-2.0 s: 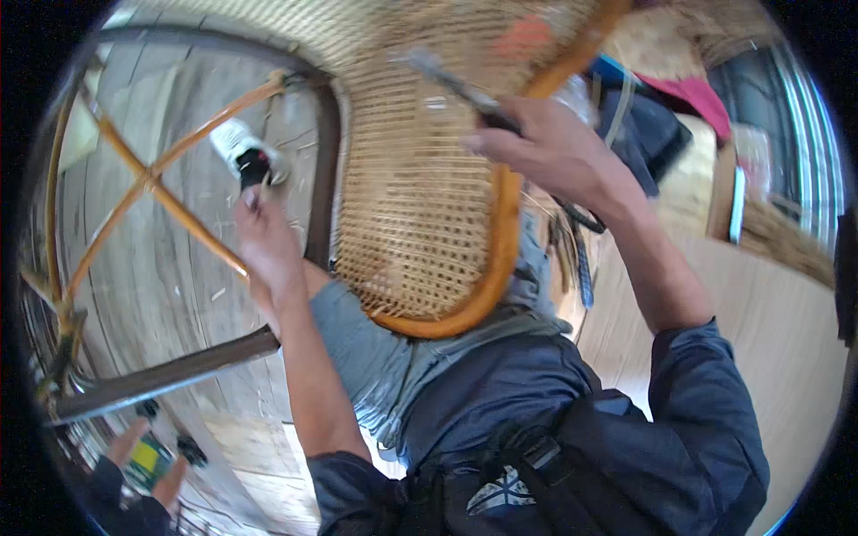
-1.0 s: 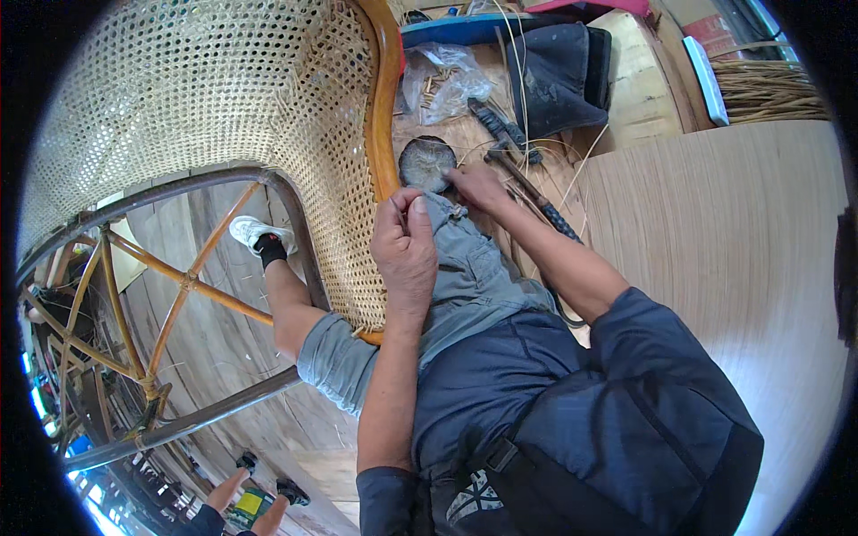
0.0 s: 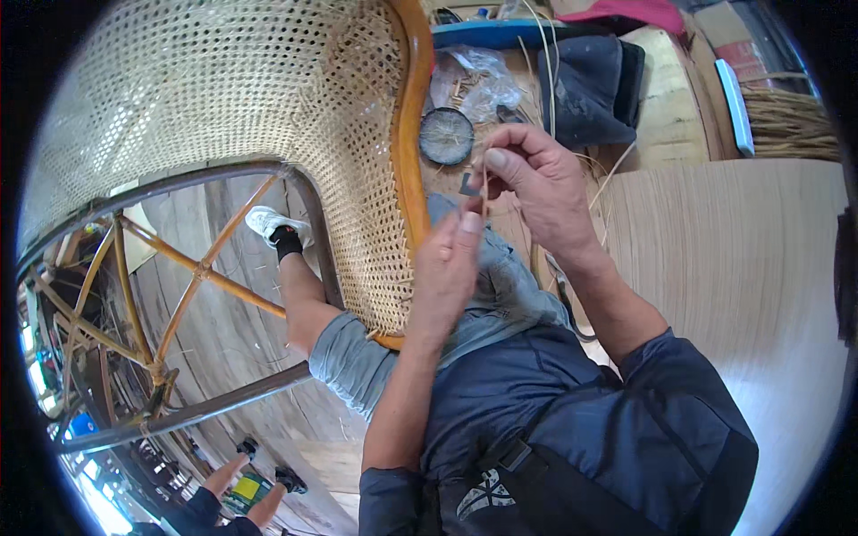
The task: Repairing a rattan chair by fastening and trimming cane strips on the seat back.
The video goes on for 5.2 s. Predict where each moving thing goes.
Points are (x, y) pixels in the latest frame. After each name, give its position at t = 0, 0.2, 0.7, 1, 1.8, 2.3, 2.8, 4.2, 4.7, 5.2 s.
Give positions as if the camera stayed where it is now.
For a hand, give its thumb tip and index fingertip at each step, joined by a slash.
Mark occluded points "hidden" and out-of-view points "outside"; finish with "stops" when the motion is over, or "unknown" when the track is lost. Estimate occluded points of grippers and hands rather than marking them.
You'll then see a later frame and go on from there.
short thin cane strip: (484, 190) (486, 201) (437, 221) (412, 209) (386, 229) (308, 208) (293, 245) (336, 200) (311, 144) (312, 141)
thin metal awl: hidden hidden (406, 244) (379, 256) (343, 269) (322, 276) (321, 315) (320, 236) (295, 196) (305, 159)
left hand: (465, 212)/(475, 209) (474, 230)/(490, 230) (434, 247)/(451, 238) (402, 252)/(417, 245) (387, 253)/(393, 245) (333, 270)/(346, 259) (322, 308)/(324, 295) (319, 233)/(331, 240) (292, 204)/(298, 198) (298, 169)/(304, 167)
right hand: (491, 160)/(487, 150) (501, 139)/(494, 135) (438, 192)/(430, 184) (424, 157)/(416, 152) (386, 217)/(380, 208) (307, 243)/(307, 240) (301, 272)/(297, 268) (337, 203)/(346, 193) (314, 142)/(327, 130) (318, 139)/(327, 129)

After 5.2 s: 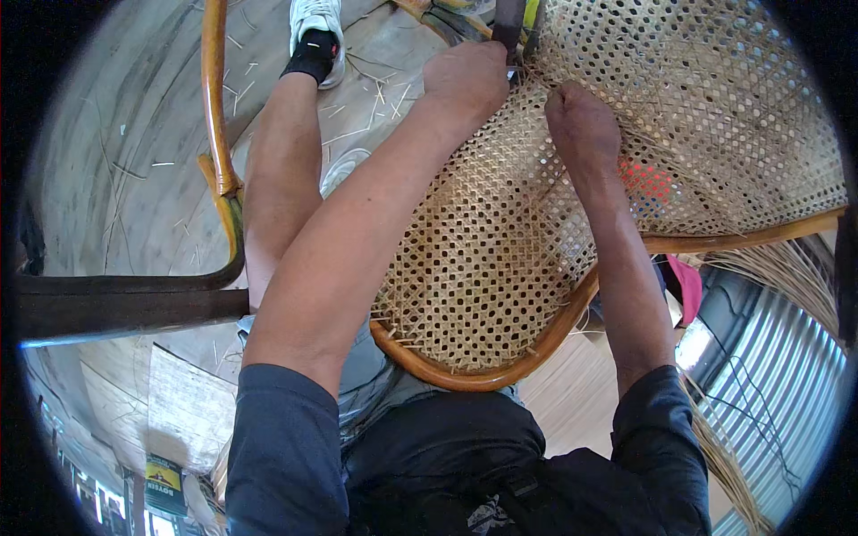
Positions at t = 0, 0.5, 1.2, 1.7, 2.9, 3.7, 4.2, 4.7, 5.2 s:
thin metal awl: (511, 74) hidden hidden hidden hidden hidden hidden hidden (491, 87)
left hand: (495, 66)/(488, 66) (501, 70)/(496, 66) (503, 72)/(493, 77) (504, 65)/(494, 70) (499, 60)/(491, 60) (504, 60)/(500, 56) (511, 62)/(506, 60) (479, 83)/(470, 79) (481, 94)/(457, 87)
right hand: (552, 96)/(561, 100) (556, 95)/(559, 99) (556, 91)/(559, 90) (553, 88)/(561, 89) (553, 88)/(557, 93) (549, 83)/(557, 86) (566, 77)/(571, 78) (569, 77)/(559, 73) (574, 65)/(578, 59)

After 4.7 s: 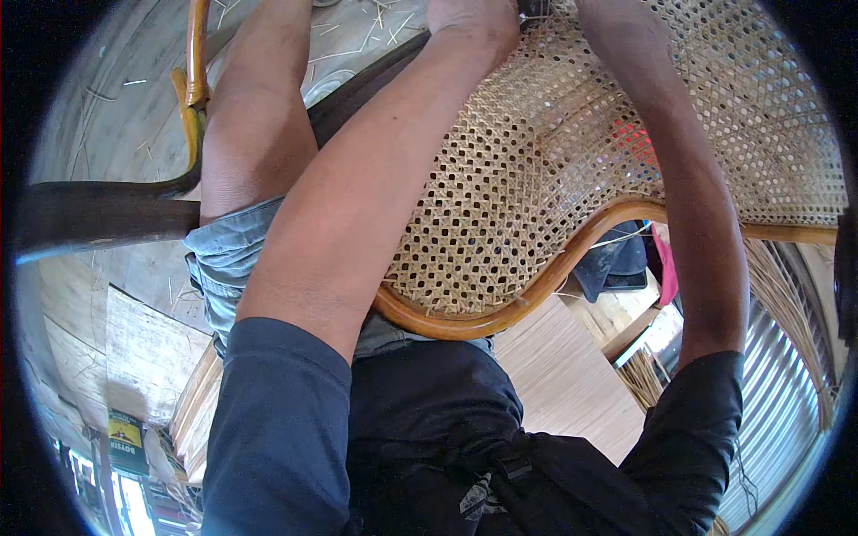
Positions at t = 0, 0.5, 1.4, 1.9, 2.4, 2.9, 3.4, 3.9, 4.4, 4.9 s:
short thin cane strip: hidden hidden (578, 15) (572, 18) (577, 22) (581, 26) (582, 23) (550, 1) hidden hidden
left hand: (497, 13)/(486, 9) (496, 24)/(471, 14) (577, 15)/(571, 24) (558, 15)/(544, 29) (559, 15)/(550, 28) (567, 14)/(555, 25) (567, 6)/(548, 16) (528, 9)/outside (508, 21)/(497, 20) (512, 20)/(494, 24)
right hand: (592, 29)/(582, 23) (600, 20)/(604, 16) (587, 22)/(591, 12) (585, 51)/(592, 35) (585, 50)/(591, 34) (584, 44)/(591, 32) (592, 40)/(594, 29) (575, 21)/(565, 13) (580, 12)/outside (579, 6)/(578, 2)

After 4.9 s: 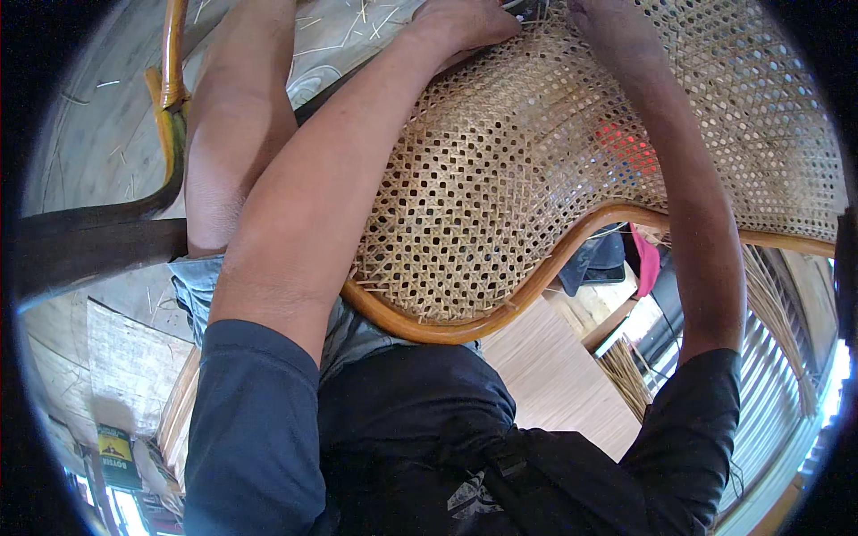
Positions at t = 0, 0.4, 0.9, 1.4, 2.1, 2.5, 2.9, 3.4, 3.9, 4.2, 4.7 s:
black loop-handled shears: hidden hidden hidden hidden hidden (458, 324) (461, 291) (467, 319) (513, 354) (583, 300) (575, 145)
thin metal awl: (511, 7) (523, 18) (524, 20) (522, 22) (463, 17) (326, 53) hidden hidden hidden hidden hidden
left hand: (514, 22)/(493, 24) (512, 23)/(492, 23) (510, 30)/(486, 25) (506, 34)/(488, 24) (465, 32)/(440, 19) (351, 59)/(334, 40) (349, 52)/(336, 40) (359, 62)/(345, 56) (414, 53)/(413, 41) (467, 39)/(470, 20) (466, 48)/(491, 36)
right hand: (584, 13)/(582, 8) (577, 9)/(576, 7) (583, 10)/(581, 10) (578, 10)/(580, 7) (525, 275)/(519, 276) (503, 285)/(499, 279) (451, 290)/(454, 289) (458, 319)/(457, 316) (509, 366)/(500, 331) (579, 257)/(561, 260) (537, 83)/(545, 121)

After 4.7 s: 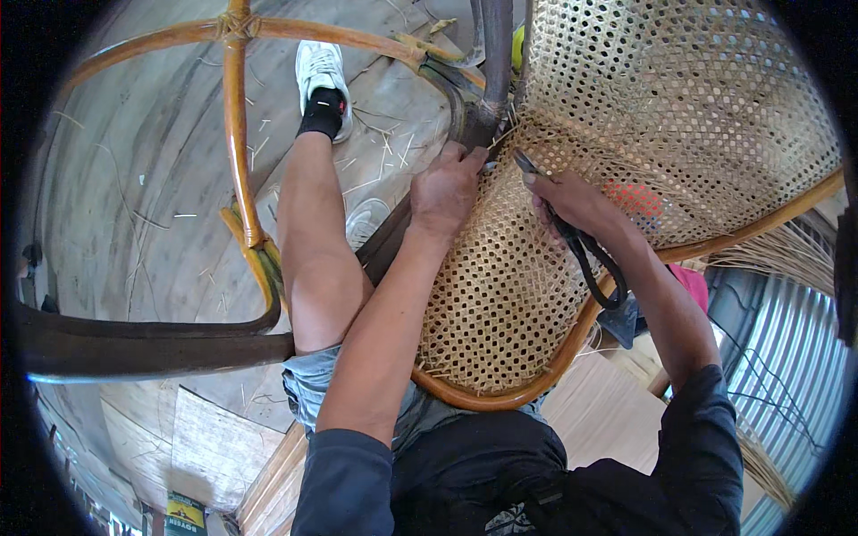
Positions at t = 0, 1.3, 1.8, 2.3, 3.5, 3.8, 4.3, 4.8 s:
black loop-handled shears: (568, 225) (587, 371) hidden hidden hidden hidden hidden hidden
thin metal awl: hidden (373, 143) (402, 166) (421, 160) hidden hidden hidden hidden
small knife: hidden hidden hidden hidden (532, 130) (527, 125) (534, 119) (545, 157)
left hand: (466, 169)/(481, 152) (396, 138)/(400, 139) (398, 173)/(407, 173) (423, 170)/(428, 168) (466, 136)/(460, 126) (470, 131)/(468, 120) (501, 129)/(507, 118) (498, 139)/(498, 131)
right hand: (527, 181)/(545, 210) (596, 341)/(592, 345) (521, 362)/(537, 349) (603, 269)/(603, 255) (542, 134)/(548, 138) (542, 129)/(546, 133) (556, 129)/(548, 123) (558, 163)/(559, 162)

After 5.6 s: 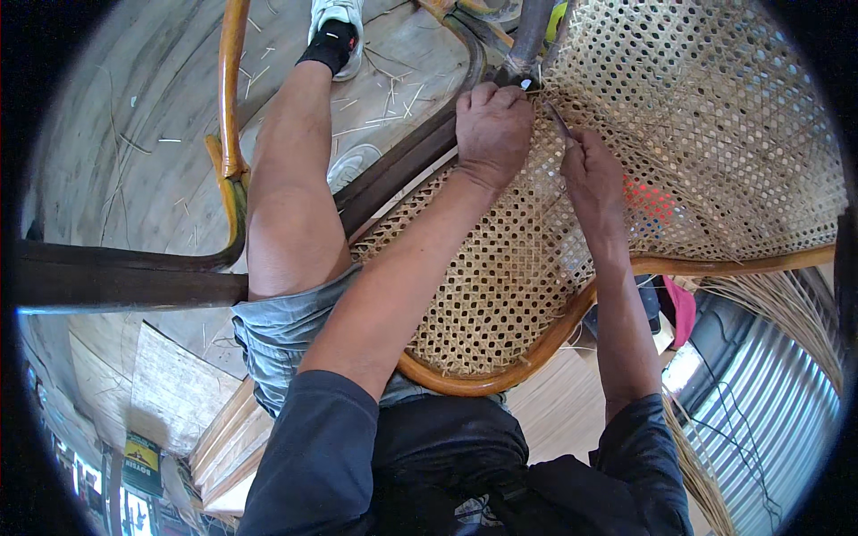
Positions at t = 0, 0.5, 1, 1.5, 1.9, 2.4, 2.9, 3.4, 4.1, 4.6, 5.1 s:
thin metal awl: hidden (533, 91) (466, 94) hidden hidden hidden hidden hidden hidden hidden hidden
small knife: (563, 129) (553, 120) (503, 140) (557, 130) (540, 113) (543, 108) (545, 97) (549, 105) (545, 104) stops
left hand: (527, 114)/(524, 105) (538, 111)/(527, 106) (485, 107)/(499, 117) (519, 126)/(511, 114) (521, 130)/(513, 103) (525, 124)/(522, 98) (525, 122)/(522, 95) (530, 130)/(535, 110) (529, 113)/(526, 95) stops
right hand: (571, 143)/(571, 141) (555, 143)/(553, 136) (540, 85)/(543, 83) (553, 136)/(548, 124) (547, 121)/(544, 140) (535, 133)/(538, 128) (557, 106)/(563, 110) (556, 119)/(559, 125) (545, 112)/(550, 126) stops

